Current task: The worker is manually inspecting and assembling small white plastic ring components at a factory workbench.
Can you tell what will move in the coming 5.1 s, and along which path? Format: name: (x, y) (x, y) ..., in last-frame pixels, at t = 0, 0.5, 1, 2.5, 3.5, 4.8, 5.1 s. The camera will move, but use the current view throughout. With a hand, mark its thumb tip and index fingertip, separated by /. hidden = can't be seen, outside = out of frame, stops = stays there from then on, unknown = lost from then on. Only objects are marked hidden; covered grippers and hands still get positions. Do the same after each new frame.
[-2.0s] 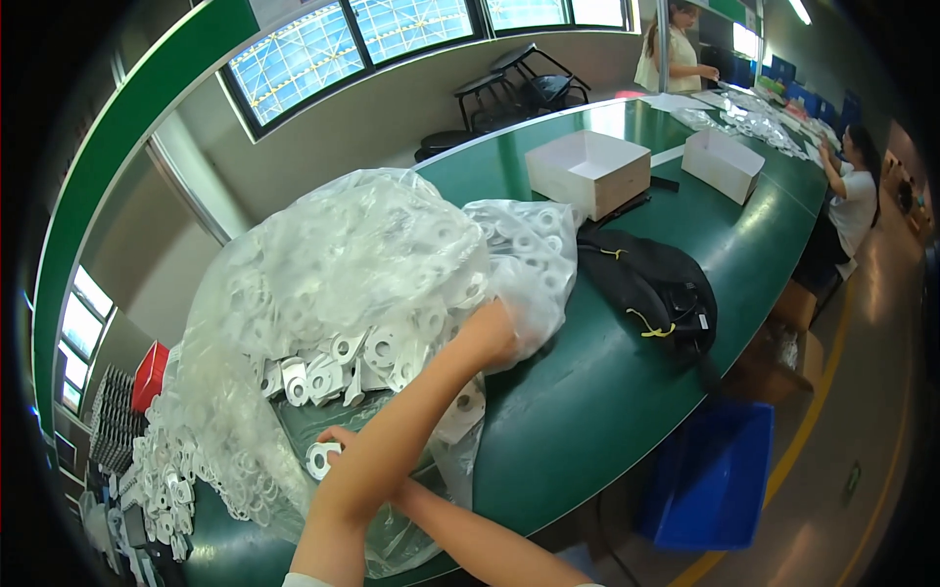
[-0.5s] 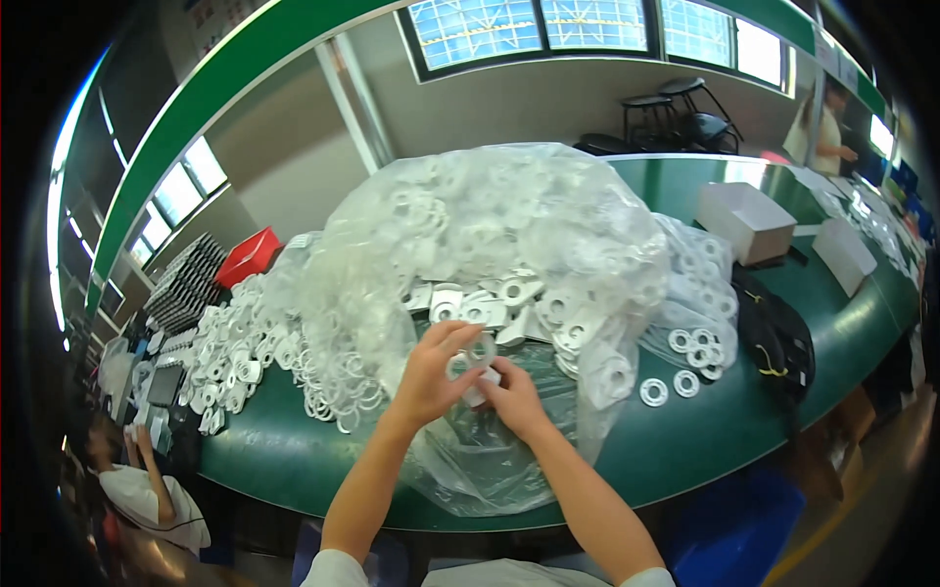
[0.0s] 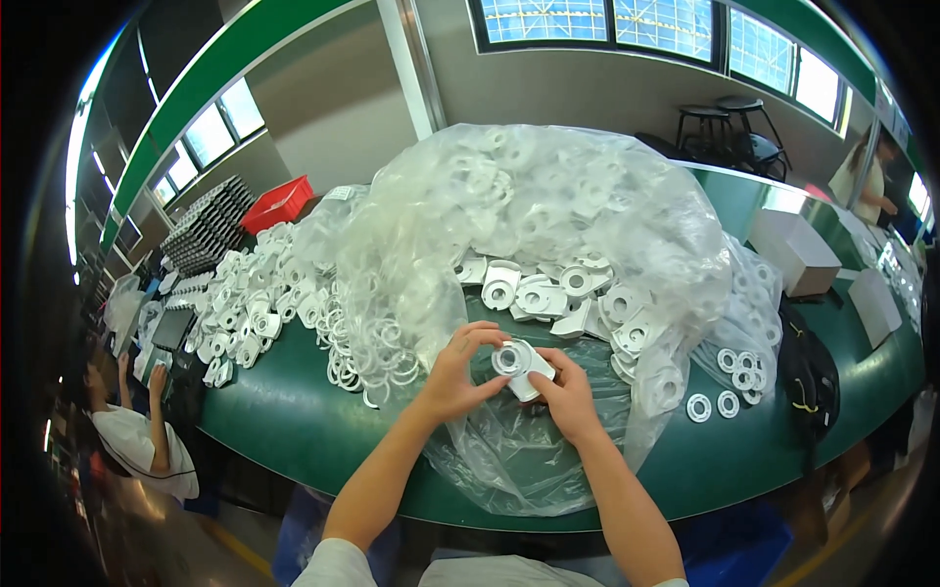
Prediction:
thin white plastic ring: (376, 393) (376, 393) (377, 395) (516, 359) stops
left hand: (501, 378)/(505, 340) (511, 382)/(511, 353) (373, 410)/(371, 398) (499, 350)/(506, 346) (504, 364)/(507, 355) stops

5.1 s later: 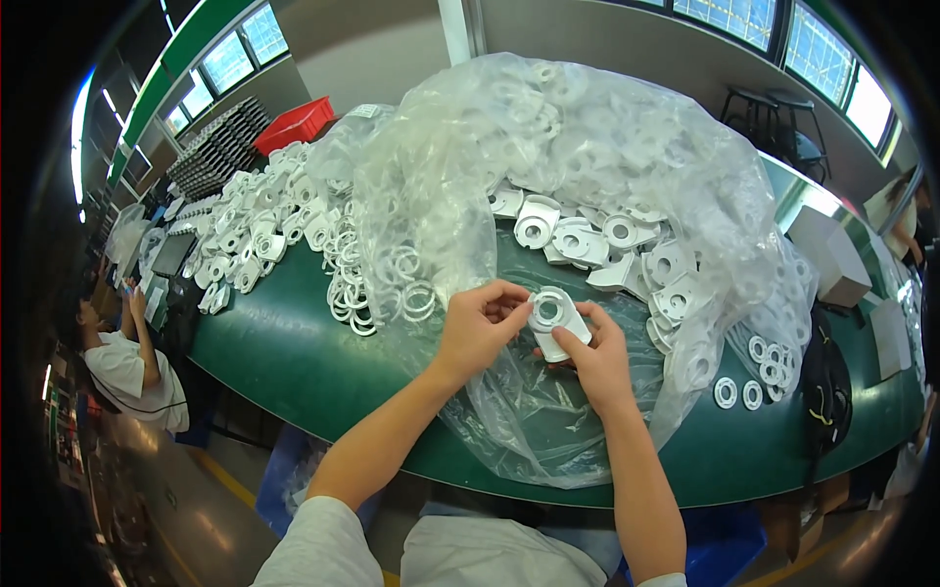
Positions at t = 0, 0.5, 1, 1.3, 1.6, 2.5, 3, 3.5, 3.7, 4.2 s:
white plastic plate with hole: (558, 321) (570, 325) (560, 326) (554, 331) (556, 334) (551, 355) (550, 351) (559, 345) (551, 342) (560, 333)
white round washer: (549, 310) (561, 310) (552, 313) (550, 316) (554, 318) (546, 345) (547, 337) (548, 329) (548, 325) (556, 320)
thin white plastic ring: (548, 308) (558, 309) (551, 312) (548, 315) (553, 316) (548, 328) (549, 327) (559, 337) (549, 320) (554, 317)
left hand: (529, 308)/(530, 298) (538, 315)/(538, 298) (530, 305)/(535, 304) (528, 307)/(532, 307) (533, 312)/(537, 310) (536, 330)/(541, 317) (538, 328)/(540, 317) (539, 334)/(549, 320) (542, 334)/(548, 310) (539, 336)/(553, 294)
right hand: (559, 332)/(561, 308) (565, 330)/(573, 312) (555, 332)/(563, 312) (551, 335)/(554, 314) (562, 323)/(554, 318) (559, 326)/(546, 345) (557, 332)/(551, 342) (560, 344)/(562, 336) (565, 330)/(555, 335) (562, 342)/(554, 316)

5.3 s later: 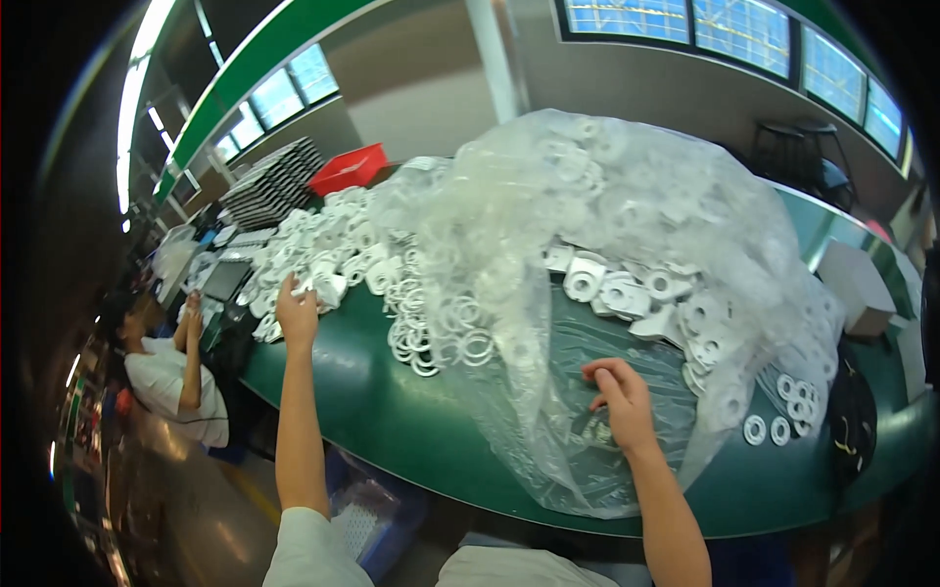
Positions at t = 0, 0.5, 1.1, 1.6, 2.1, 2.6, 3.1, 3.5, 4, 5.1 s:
white plastic plate with hole: (301, 289) (317, 334) stops
white plastic plate with hole: (624, 296) (630, 296) (612, 351) (611, 353) (608, 362) (616, 369) stops
white round washer: (755, 430) (755, 430) (758, 424) (618, 338) (603, 349) (616, 354) stops
thin white plastic ring: hidden hidden hidden hidden hidden hidden hidden hidden (394, 288) (592, 349)
left hand: (309, 291)/(299, 276) (599, 306)/(609, 290) (739, 444)/(745, 434) (598, 361)/(616, 347) (585, 390)/(601, 359) (512, 389)/(522, 368) (413, 338)/(413, 334) (407, 305)/(408, 307) (401, 284)/(401, 284) (577, 343)/(582, 337)
right hand: (597, 371)/(583, 369) (612, 367)/(616, 349) (595, 356)/(601, 338) (601, 363)/(603, 343) (607, 371)/(609, 343) (625, 361)/(622, 354) (620, 360)/(616, 353) stops

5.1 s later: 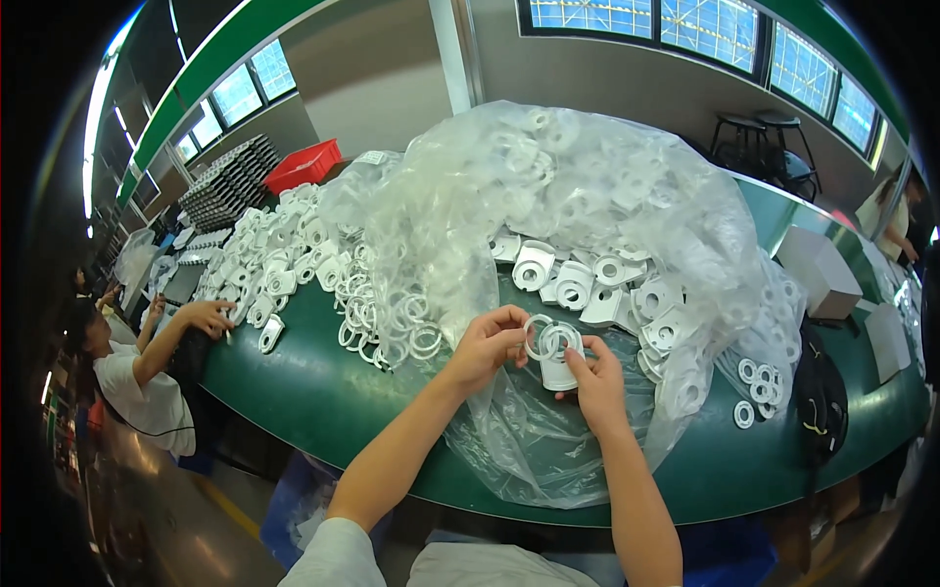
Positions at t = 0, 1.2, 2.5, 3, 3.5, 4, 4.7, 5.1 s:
white plastic plate with hole: (561, 357) (564, 351) (566, 355) (558, 356) (561, 358) (560, 359) (558, 363) (549, 383)
white round washer: (560, 342) (563, 338) (564, 342) (555, 343) (557, 343) (555, 344) (550, 362) (546, 373)
thin white plastic ring: (540, 338) (561, 337) (564, 339) (555, 342) (557, 342) (555, 343) (559, 343) (549, 360)
left hand: (525, 333)/(529, 327) (545, 349)/(547, 352) (539, 340)/(539, 325) (538, 341)/(544, 334) (539, 342)/(544, 338) (538, 339)/(543, 338) (548, 344)/(554, 330) (539, 355)/(545, 346)
right hand: (568, 349)/(565, 345) (595, 338)/(569, 338) (564, 357)/(570, 342) (557, 362)/(563, 344) (561, 357)/(562, 341) (559, 358)/(561, 341) (570, 347)/(553, 345) (561, 356)/(552, 373)

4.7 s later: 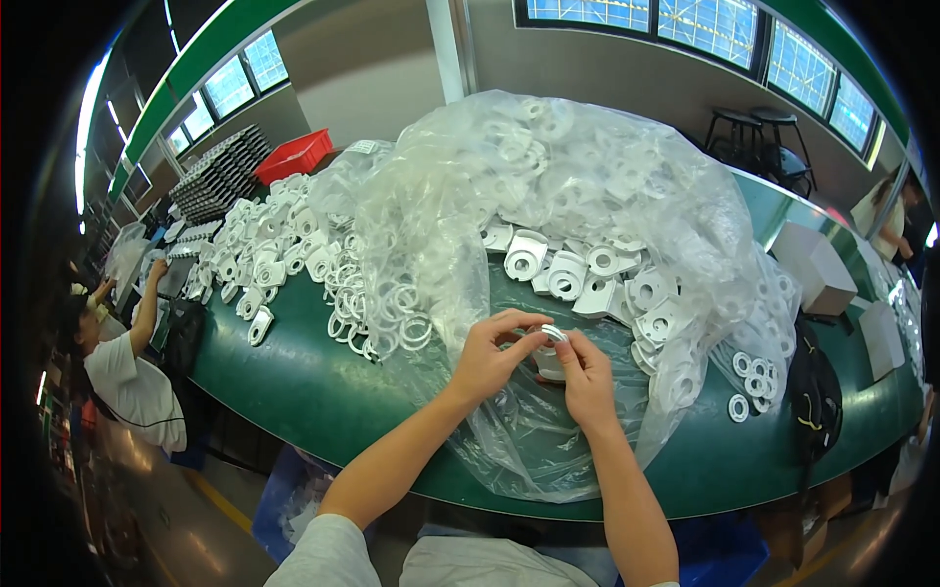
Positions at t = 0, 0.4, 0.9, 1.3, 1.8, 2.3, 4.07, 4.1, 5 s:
white plastic plate with hole: (551, 355) (541, 375) (545, 379) (553, 371) (556, 371) (553, 359) (236, 285) (236, 285) hidden
white plastic plate with hole: (524, 255) (524, 255) (524, 255) (524, 255) (524, 255) (524, 255) (524, 255) (524, 255) (576, 343)
thin white plastic ring: (552, 335) (542, 352) (547, 355) (555, 358) (559, 358) (550, 343) hidden hidden hidden
left hand: (541, 336)/(547, 321) (532, 346)/(538, 337) (539, 353)/(542, 345) (543, 356)/(548, 345) (543, 357)/(550, 344) (536, 347)/(545, 324) (244, 276)/(245, 273) (241, 266)/(239, 259) (579, 361)/(608, 339)
right hand: (563, 338)/(546, 337) (554, 348)/(544, 365) (557, 355)/(553, 362) (559, 358)/(562, 360) (558, 357)/(564, 363) (561, 353)/(552, 345) (556, 341)/(543, 353) (555, 342)/(541, 354) (558, 330)/(562, 320)

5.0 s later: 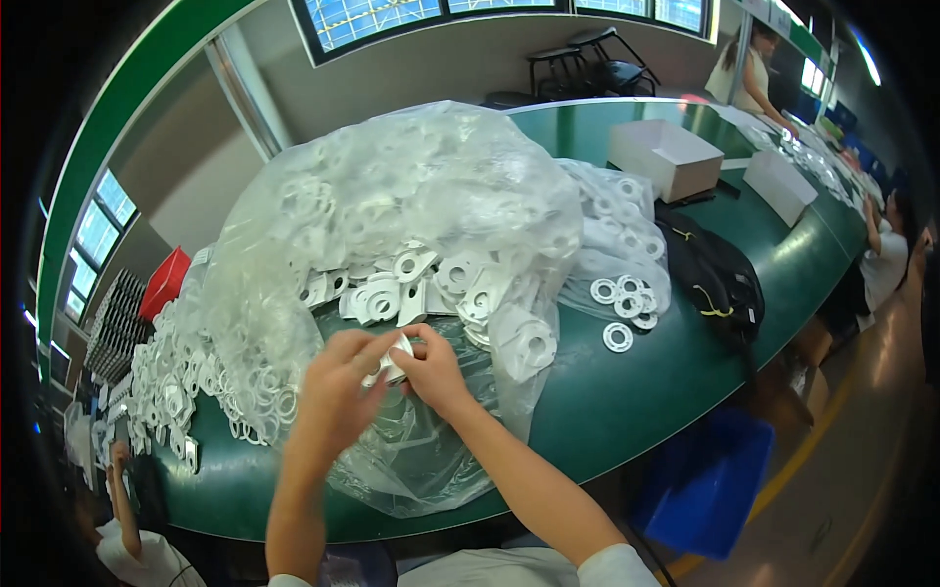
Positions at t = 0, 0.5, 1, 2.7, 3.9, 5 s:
white round washer: (617, 338) (608, 349) (386, 348) (385, 357) (387, 347) (387, 349)
thin white plastic ring: hidden hidden hidden hidden (335, 346) (386, 350)
left hand: (398, 377)/(411, 345) (593, 364)/(592, 355) (376, 394)/(381, 361) (254, 403)/(256, 402) (314, 344)/(318, 342) (364, 363)/(362, 364)
right hand: (391, 349)/(396, 337) (398, 352)/(395, 338) (411, 354)/(409, 342) (411, 354)/(405, 343) (413, 355)/(411, 341) (402, 356)/(404, 346)

